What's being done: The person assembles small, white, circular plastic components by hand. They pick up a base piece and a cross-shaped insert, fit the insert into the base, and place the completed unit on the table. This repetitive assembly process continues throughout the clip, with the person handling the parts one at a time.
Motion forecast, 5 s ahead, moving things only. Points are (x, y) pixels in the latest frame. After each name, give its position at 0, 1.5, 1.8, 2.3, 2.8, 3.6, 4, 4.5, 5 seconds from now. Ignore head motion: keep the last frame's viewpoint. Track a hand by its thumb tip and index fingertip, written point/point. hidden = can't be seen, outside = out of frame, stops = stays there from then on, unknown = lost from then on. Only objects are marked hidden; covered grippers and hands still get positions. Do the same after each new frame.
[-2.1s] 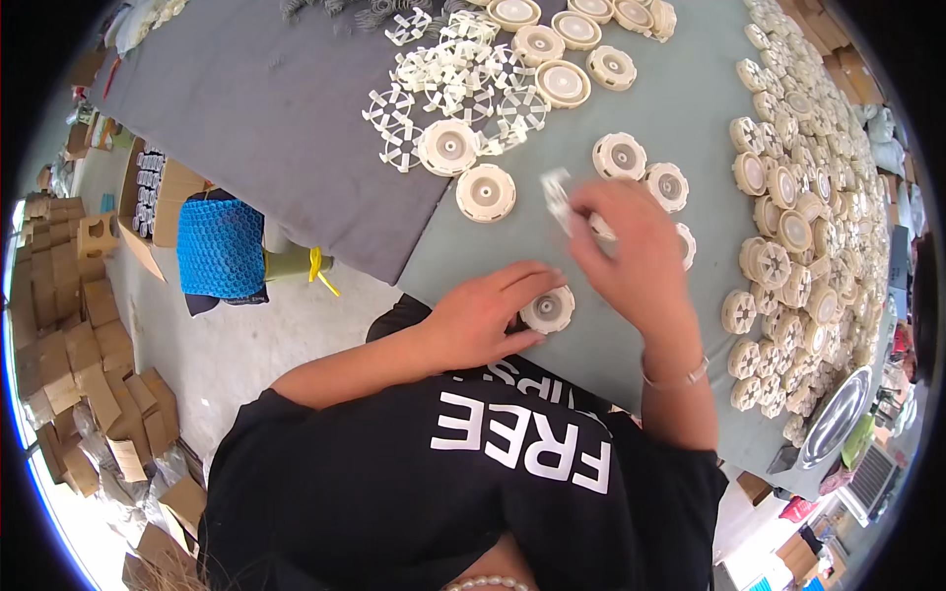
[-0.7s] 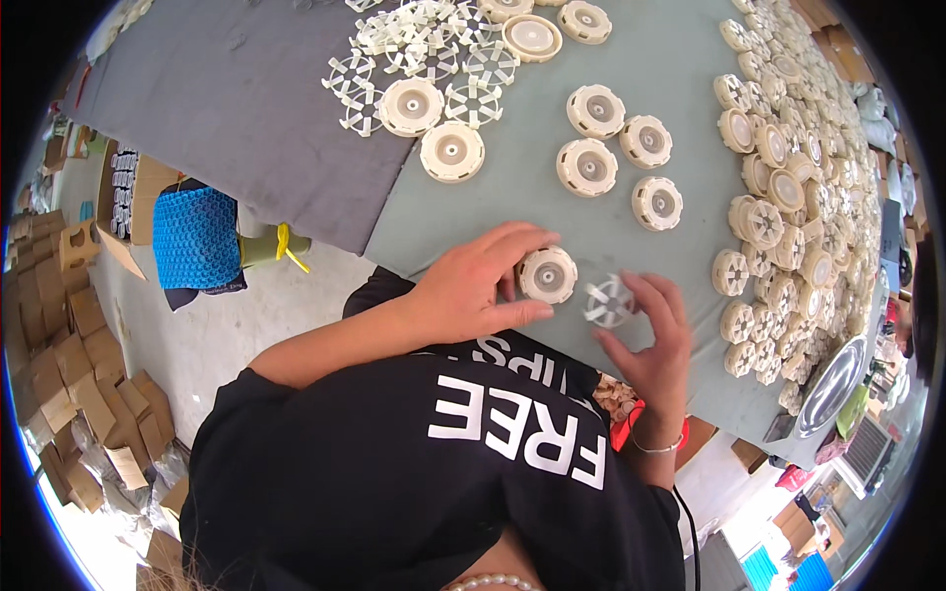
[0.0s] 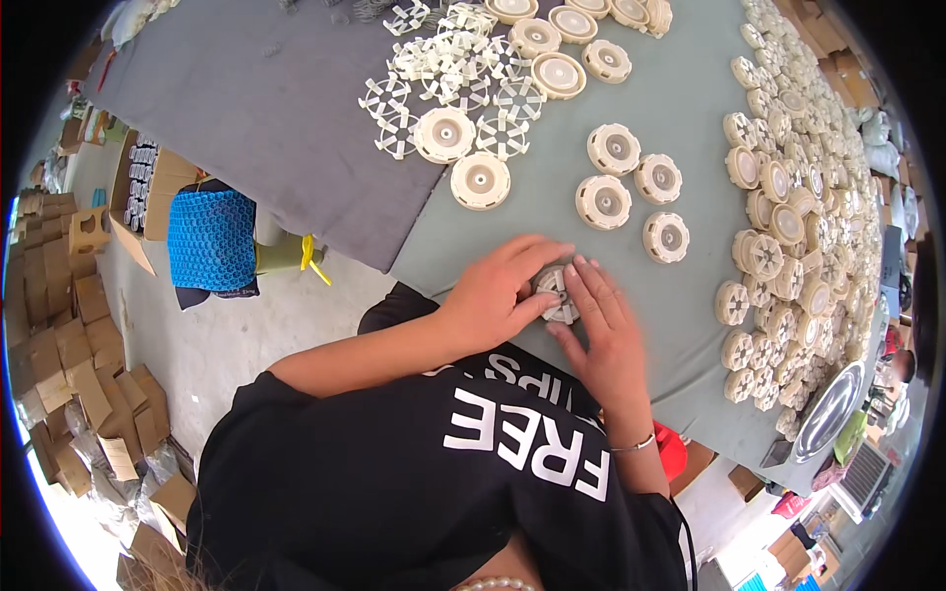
round cream plastic base: (603, 202) (616, 235) (605, 285) (603, 284) (726, 267) stops
round cream plastic base: (667, 236) (667, 236) (667, 236) (667, 236) (667, 236) (667, 250) (622, 291) stops
white spoked plastic insert: hidden (654, 330) (653, 327) (606, 285) (728, 267) stops
white spoked plastic insert: hidden hidden hidden hidden (530, 273) (672, 322) (662, 310) (636, 292) (619, 285)
left hand: (553, 302)/(566, 250) (602, 269)/(626, 213) (577, 313)/(609, 261) (585, 296)/(602, 250) (531, 257)/(551, 215) (650, 276)/(672, 223) (602, 323)/(621, 264) (607, 301)/(617, 257) (596, 296)/(617, 255)
right hand: (557, 326)/(568, 271) (650, 337)/(670, 304) (643, 352)/(668, 307) (606, 320)/(621, 269) (649, 319)/(671, 278) (653, 337)/(682, 304) (647, 339)/(673, 295) (619, 325)/(648, 278) (598, 314)/(629, 272)

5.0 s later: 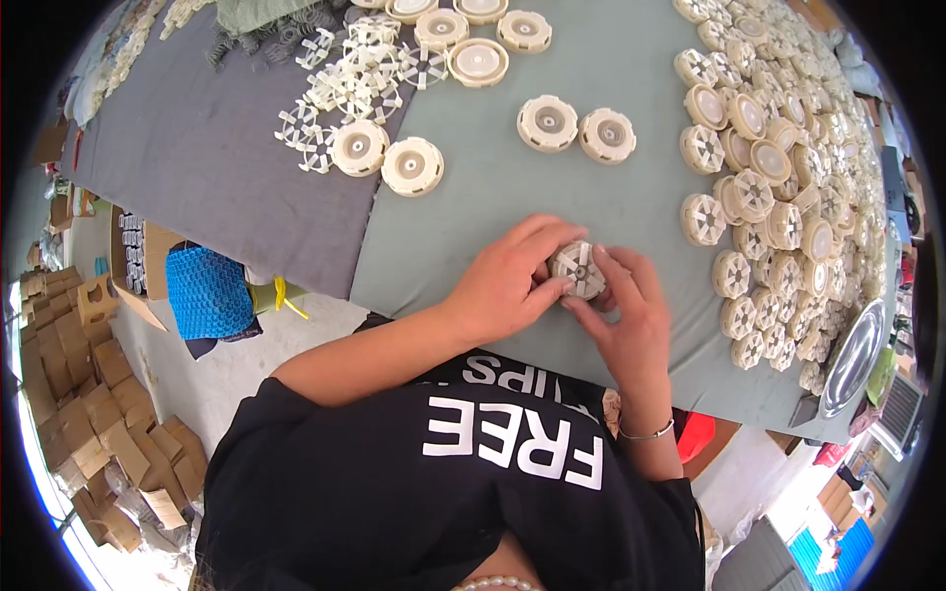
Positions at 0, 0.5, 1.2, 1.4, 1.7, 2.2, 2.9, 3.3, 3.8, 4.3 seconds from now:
round cream plastic base: (547, 123) (547, 123) (489, 250) (490, 265) (490, 272) (501, 277) (495, 276) (501, 275) hidden hidden
round cream plastic base: (608, 136) (595, 134) (540, 205) stops
round cream plastic base: (359, 148) (368, 144) (358, 151) (358, 151) (358, 151) (358, 151) (358, 151) (358, 151) (374, 144) (453, 213)
round cream plastic base: (412, 167) (412, 167) (412, 167) (412, 167) (412, 167) (412, 167) (412, 167) (412, 167) (421, 164) (539, 294)
white spoked plastic insert: hidden hidden (502, 57) (637, 202) (644, 222) (554, 266) (543, 278) (508, 274) hidden hidden
left hand: (564, 284)/(579, 235) (389, 170)/(380, 143) (508, 291)/(506, 215) (505, 305)/(510, 232) (496, 305)/(507, 235) (496, 294)/(510, 258) (495, 294)/(496, 246) (499, 282)/(501, 239) (396, 175)/(369, 127) (403, 204)/(391, 158)
right hand: (572, 301)/(596, 251) (566, 148)/(573, 89) (500, 71)/(497, 53) (639, 185)/(641, 162) (640, 252)/(652, 197) (570, 302)/(574, 241) (552, 309)/(558, 249) (515, 307)/(519, 252) (444, 196)/(435, 138) (375, 105)/(353, 70)

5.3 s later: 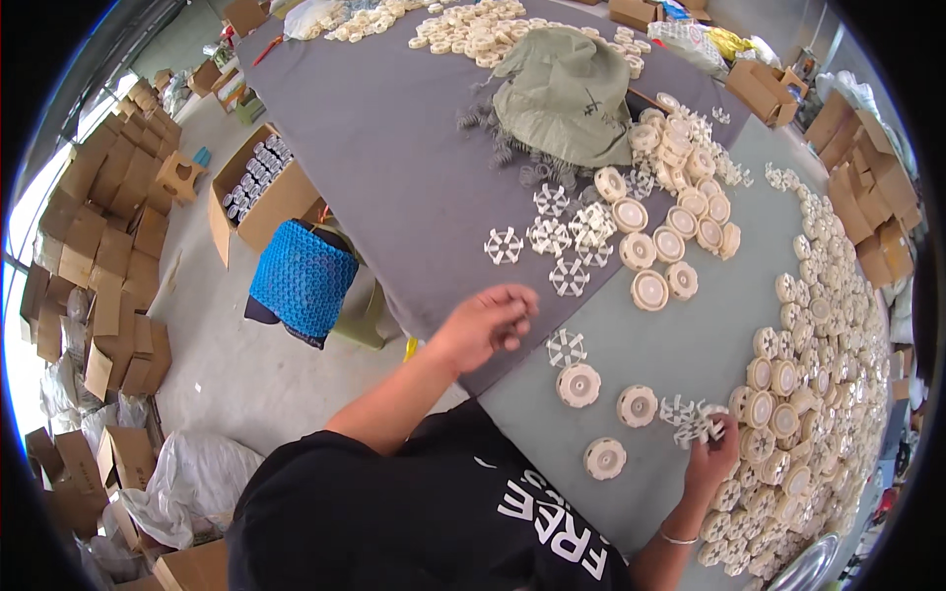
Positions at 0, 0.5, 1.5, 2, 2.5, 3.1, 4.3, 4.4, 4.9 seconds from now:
round cream plastic base: (578, 384) (578, 384) (578, 384) (578, 384) (578, 384) (578, 384) (590, 375) (591, 376) (595, 399)
white spoked plastic insert: (698, 426) (662, 491) (680, 473) stops
white spoked plastic insert: (705, 424) (666, 495) (690, 473) stops
white spoked plastic insert: (565, 349) (565, 349) (565, 349) (565, 349) (565, 349) (565, 349) (569, 355) (570, 355) (578, 297)
bunch of metal springs: (508, 325) (531, 367) (583, 465) (575, 425) (589, 426) (580, 393) hidden hidden hidden
left hand: (519, 300)/(528, 305) (574, 433)/(583, 410) (612, 431)/(629, 442) (582, 409)/(597, 407) (585, 397)/(612, 414) (566, 387)/(582, 366) (562, 377)/(563, 353) (561, 373)/(558, 352) (546, 204)/(527, 191)
right hand: (696, 431)/(706, 418) (670, 515)/(682, 489) (636, 489)/(653, 471) (603, 473)/(616, 454) (596, 440)/(611, 420) (580, 414)/(586, 393) (581, 405)/(591, 353) (579, 408)/(590, 356) (636, 334)/(650, 293)

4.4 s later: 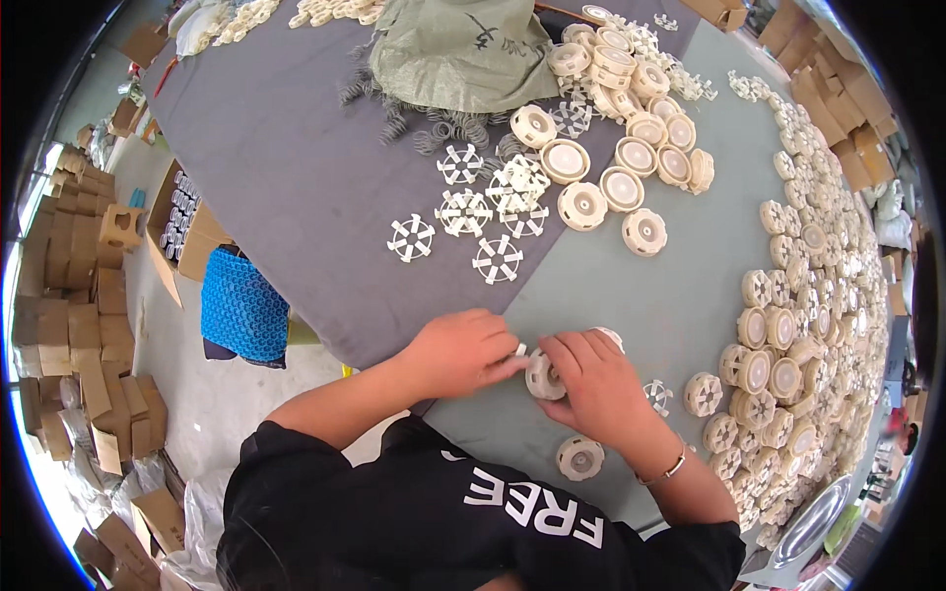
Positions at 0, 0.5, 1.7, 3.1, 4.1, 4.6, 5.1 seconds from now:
round cream plastic base: (548, 374) (556, 402) stops
round cream plastic base: (643, 232) (643, 232) (653, 296) stops
white spoked plastic insert: (656, 397) (656, 397) (656, 397) (634, 455) (638, 454) (640, 453) (596, 469)
white spoked plastic insert: (520, 352) (514, 287) stops
bunch of metal springs: hidden hidden (419, 175) (589, 370) (500, 443) (525, 447) (550, 450)
left hand: (516, 371)/(508, 347) (460, 171)/(434, 160) (414, 161)/(424, 147) (589, 382)/(585, 355) (526, 473)/(534, 451) (563, 471)/(592, 429) (579, 468)/(584, 428)
right hand: (543, 407)/(544, 350) (598, 310)/(609, 258) (637, 257)/(651, 248) (617, 468)/(656, 446) (580, 435)/(605, 398) (626, 476)/(658, 438) (585, 484)/(613, 450)

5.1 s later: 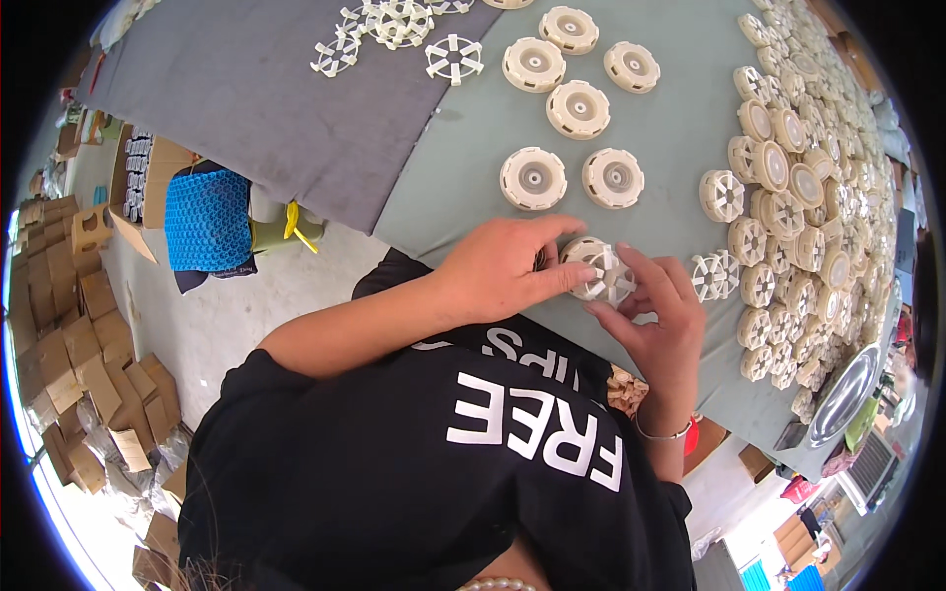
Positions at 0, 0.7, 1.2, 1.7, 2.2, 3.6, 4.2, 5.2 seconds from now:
round cream plastic base: (612, 177) (612, 177) (612, 177) (612, 177) (612, 177) (612, 177) (612, 197) (598, 265)
round cream plastic base: (532, 177) (532, 177) (532, 177) (561, 235) (583, 270) (569, 280) hidden hidden
round cream plastic base: (590, 267) (586, 277) (653, 268) hidden hidden hidden hidden hidden
white spoked plastic insert: (605, 275) (584, 277) (650, 266) hidden hidden hidden hidden hidden
white spoked plastic insert: (709, 276) (709, 276) (709, 276) (698, 281) (659, 284) (571, 279) hidden hidden
white spoked plastic insert: (721, 273) (721, 273) (721, 273) (721, 273) (721, 273) (721, 273) (661, 282) (645, 262)
bunch of metal springs: (541, 260) (538, 272) (518, 261) (515, 243) (541, 266) (527, 239) hidden (541, 264)
left hand: (583, 276)/(580, 232) (565, 293)/(578, 249) (551, 291)/(555, 236) (539, 269)/(555, 202) (566, 283)/(575, 240) (531, 276)/(558, 231) (574, 219)/(595, 171) (581, 295)/(582, 230)
right hand: (594, 306)/(623, 251) (574, 307)/(601, 256) (638, 292)/(679, 238) (671, 303)/(698, 259) (644, 313)/(668, 260) (551, 311)/(572, 250) (643, 304)/(677, 263) (647, 316)/(678, 257)

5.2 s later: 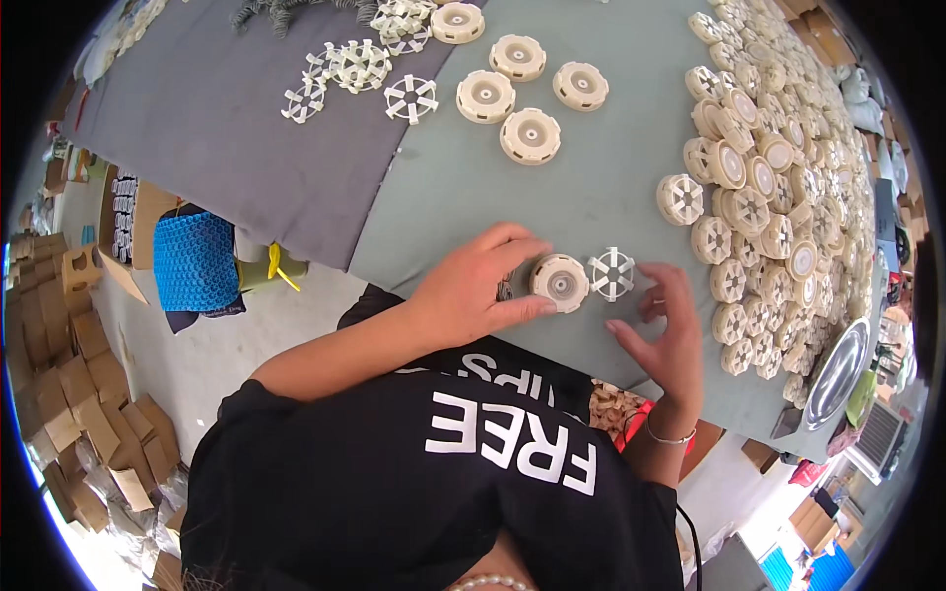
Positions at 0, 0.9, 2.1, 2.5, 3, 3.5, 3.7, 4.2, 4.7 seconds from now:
white spoked plastic insert: (610, 273) (555, 285) hidden hidden hidden hidden hidden hidden hidden
bunch of metal springs: (507, 287) (517, 278) (498, 300) (489, 326) (490, 352) (471, 350) (447, 354) (426, 301) (443, 353)
left hand: (547, 313)/(545, 251) (537, 294)/(549, 255) (494, 304)/(510, 283) (482, 319)/(501, 295) (470, 333)/(492, 308) (477, 311)/(489, 307) (460, 311)/(470, 313) (413, 290)/(428, 262) (453, 318)/(461, 330)
right hand: (618, 326)/(642, 266) (549, 316)/(569, 264) (517, 327)/(522, 305) (504, 337)/(509, 316) (489, 382)/(504, 365) (501, 375)/(510, 368) (489, 380)/(496, 372) (442, 318)/(453, 301) (486, 375)/(476, 376)

